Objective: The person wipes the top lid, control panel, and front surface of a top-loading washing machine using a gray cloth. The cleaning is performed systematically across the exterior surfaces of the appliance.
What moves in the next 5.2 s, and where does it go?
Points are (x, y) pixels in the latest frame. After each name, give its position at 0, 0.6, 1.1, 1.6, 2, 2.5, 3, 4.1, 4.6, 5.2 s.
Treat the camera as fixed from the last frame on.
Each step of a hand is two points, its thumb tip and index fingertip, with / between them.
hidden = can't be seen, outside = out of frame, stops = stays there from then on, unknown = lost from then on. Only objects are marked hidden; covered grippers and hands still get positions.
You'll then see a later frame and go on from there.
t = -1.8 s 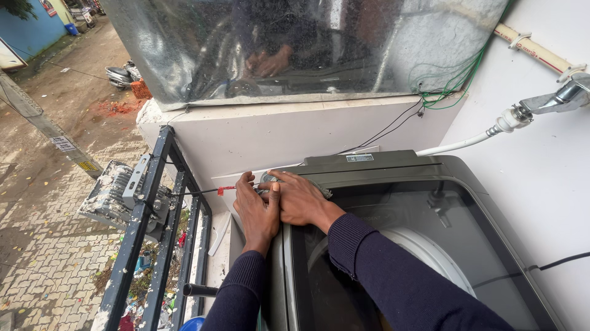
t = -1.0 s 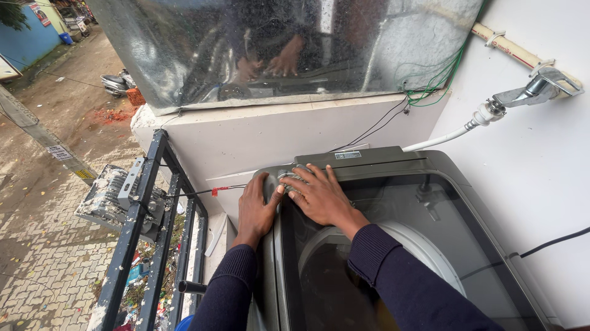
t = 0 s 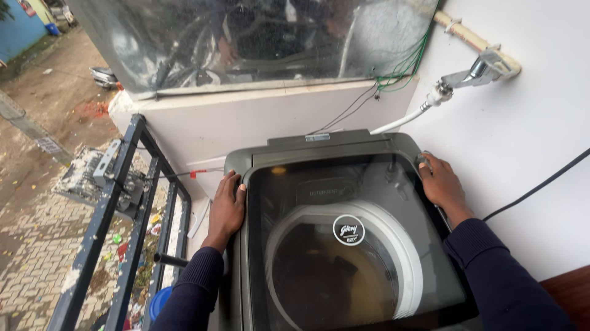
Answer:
gray cloth: (423, 165) (416, 168) (338, 172) (280, 188) (244, 199) (239, 225) (267, 226) (455, 234) (457, 233) (426, 173)
left hand: (242, 186)/(237, 177) (245, 209)/(238, 197) (236, 211)/(236, 198) (228, 208)/(228, 202) (212, 207)/(202, 200) (201, 209)/(199, 203) (226, 207)/(223, 209) (237, 258)/(232, 239) (237, 279)/(232, 257) (238, 281)/(233, 260)
right hand: (422, 165)/(425, 154) (396, 177)/(407, 158) (317, 188)/(324, 165) (260, 211)/(264, 185) (227, 222)/(226, 202) (228, 251)/(226, 242) (259, 250)/(255, 229) (445, 248)/(449, 222) (452, 247)/(450, 223) (422, 183)/(420, 166)

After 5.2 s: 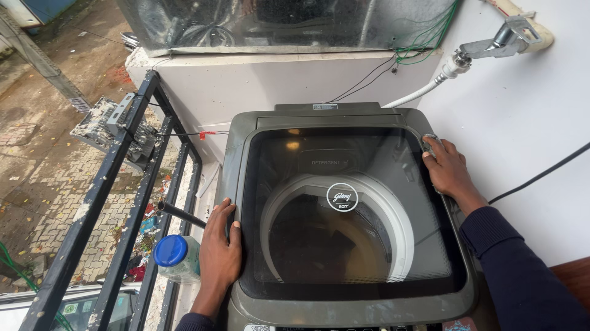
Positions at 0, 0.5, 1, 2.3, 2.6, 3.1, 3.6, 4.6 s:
gray cloth: (431, 145) (400, 123) (323, 117) (229, 153) (222, 178) (226, 208) (235, 227) (387, 190)
left hand: (236, 224)/(233, 206) (237, 223)/(234, 206) (236, 221)/(232, 205) (208, 212)/(200, 200) (203, 213)/(194, 200) (197, 220)/(193, 201) (207, 223)/(205, 203) (233, 227)/(227, 212)
right hand: (426, 154)/(427, 139) (388, 135)/(388, 119) (310, 129)/(311, 118) (217, 174)/(220, 166) (214, 199)/(215, 193) (208, 239)/(214, 231) (224, 259)/(222, 237) (374, 203)/(377, 181)

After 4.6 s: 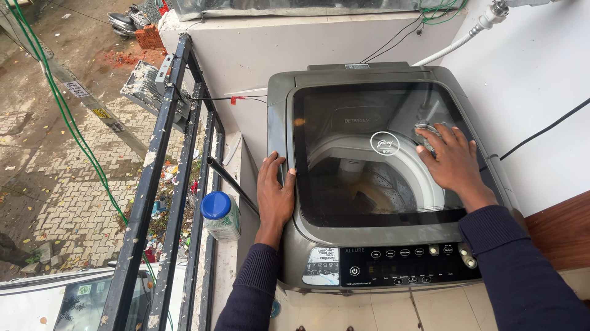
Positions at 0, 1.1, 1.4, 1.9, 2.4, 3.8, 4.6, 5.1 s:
gray cloth: (430, 138) (468, 126) (469, 119) (466, 108) (450, 93) (406, 87) (335, 89) (309, 100)
left hand: (292, 171)/(283, 159) (293, 155)/(288, 142) (295, 142)/(294, 133) (293, 125)/(286, 116) (289, 122)/(284, 115) stops
right hand: (418, 150)/(419, 131) (461, 131)/(467, 118) (462, 125)/(469, 114) (459, 114)/(464, 104) (434, 98)/(444, 88) (390, 98)/(394, 79) (320, 109)/(322, 83) (302, 118)/(294, 101)

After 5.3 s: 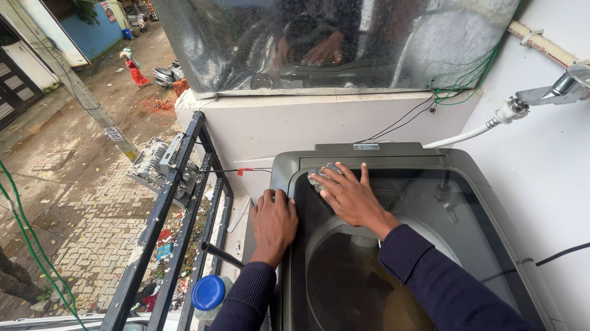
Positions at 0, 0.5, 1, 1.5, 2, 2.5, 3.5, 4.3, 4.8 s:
gray cloth: (327, 178) (447, 158) (420, 152) (367, 147) (312, 152) (284, 161) (456, 155) (429, 153) (409, 147)
left hand: (290, 203)/(283, 198) (295, 178)/(289, 170) (296, 180)/(289, 172) (295, 180)/(289, 172) (296, 173)/(282, 166) (296, 168)/(274, 163) (292, 174)/(282, 173) stops
right hand: (321, 194)/(313, 176) (441, 160)/(447, 149) (418, 158)/(419, 147) (359, 152)/(366, 140) (301, 164)/(306, 146) (281, 185)/(275, 164) (448, 159)/(457, 149) (426, 161)/(427, 151) (406, 152)/(407, 143)

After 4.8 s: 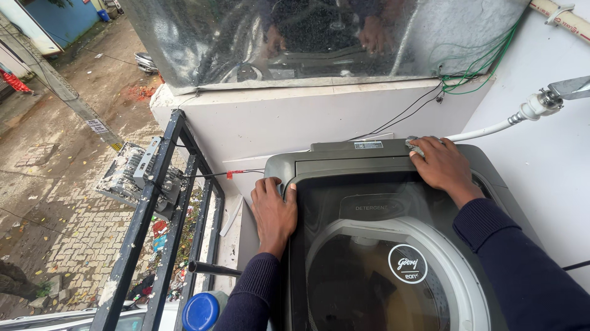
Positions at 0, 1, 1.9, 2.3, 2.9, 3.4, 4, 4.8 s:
gray cloth: (417, 147) (277, 170) (441, 157) (492, 179) (488, 188) (423, 189) (315, 192) (285, 224)
left hand: (293, 186)/(278, 183) (279, 178)/(261, 174) (285, 182)/(272, 180) (285, 182)/(272, 181) (290, 206)/(276, 195) (284, 203)/(280, 202) (271, 201)/(265, 197) (269, 208)/(263, 199)
right hand: (414, 153)/(414, 142) (273, 197)/(265, 184) (431, 164)/(439, 150) (485, 181)/(497, 172) (461, 196)/(477, 175) (392, 203)/(407, 178) (286, 214)/(298, 184) (279, 261)/(277, 236)

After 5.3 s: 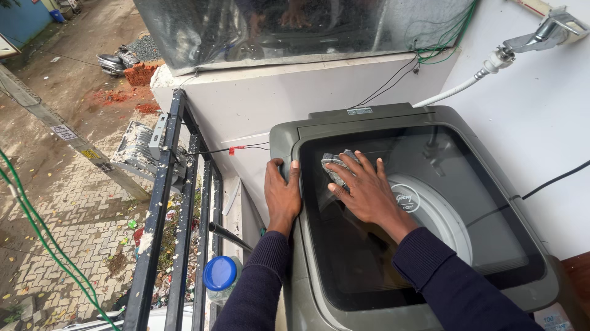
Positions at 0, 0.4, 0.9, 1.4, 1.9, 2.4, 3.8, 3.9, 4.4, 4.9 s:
gray cloth: (342, 166) (447, 159) (464, 139) (462, 130) (477, 150) (449, 167) (296, 155) (295, 156) (300, 183) (390, 172)
left hand: (294, 161)/(282, 162) (298, 167)/(285, 167) (307, 178)/(289, 169) (301, 176)/(291, 172) (297, 175)/(291, 172) (293, 177)/(289, 176) (289, 171)/(276, 170) (286, 170)/(275, 170) (274, 171)/(267, 173) (284, 178)/(276, 180)
right hand: (330, 188)/(330, 164) (431, 172)/(437, 151) (461, 143)/(462, 132) (462, 134)/(462, 125) (470, 160)/(475, 144) (424, 187)/(433, 160) (280, 179)/(283, 158) (279, 178)/(281, 162) (293, 213)/(284, 199) (381, 190)/(378, 170)

